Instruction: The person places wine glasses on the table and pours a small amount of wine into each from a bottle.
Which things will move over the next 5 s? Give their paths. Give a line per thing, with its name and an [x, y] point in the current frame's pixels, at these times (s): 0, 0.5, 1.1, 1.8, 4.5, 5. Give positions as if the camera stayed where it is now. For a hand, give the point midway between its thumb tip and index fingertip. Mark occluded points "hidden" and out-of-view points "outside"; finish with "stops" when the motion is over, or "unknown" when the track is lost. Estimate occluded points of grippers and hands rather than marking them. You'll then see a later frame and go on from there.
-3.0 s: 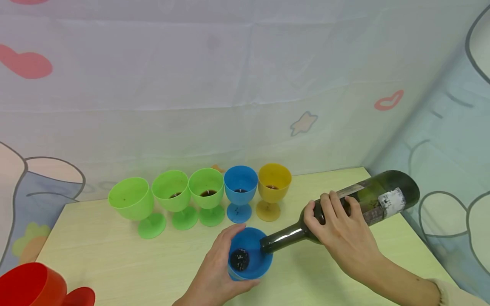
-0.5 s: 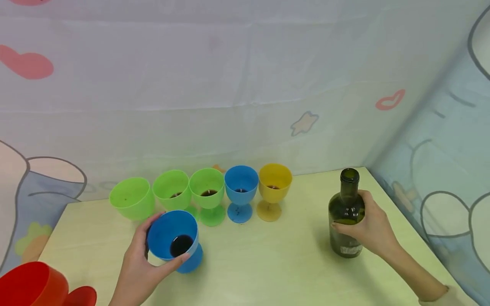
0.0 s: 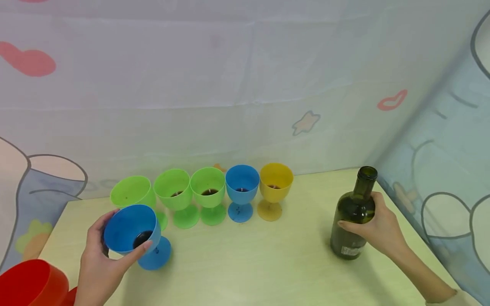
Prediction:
blue plastic goblet: [139, 238] [100, 236] [93, 219] [98, 211] stops
red plastic goblet: [44, 291] [44, 291] [44, 291] [44, 291] [44, 291] [66, 279]
left hand: [134, 219] [93, 216] [85, 201] [91, 193] unknown

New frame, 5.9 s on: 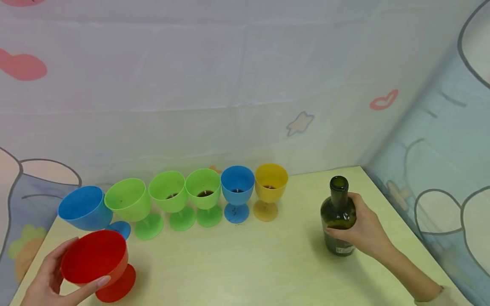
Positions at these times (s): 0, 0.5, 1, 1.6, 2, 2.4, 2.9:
red plastic goblet: [101, 265] [157, 253] [192, 251] [220, 252] [232, 255] [237, 254] hidden
dark green wine bottle: [338, 218] [332, 221] [321, 225] [315, 228] [319, 231] [328, 223] hidden
left hand: [99, 245] [158, 235] [196, 237] [225, 240] [237, 243] [242, 243] unknown
right hand: [327, 209] [321, 213] [313, 220] [309, 224] [304, 229] [303, 221] unknown

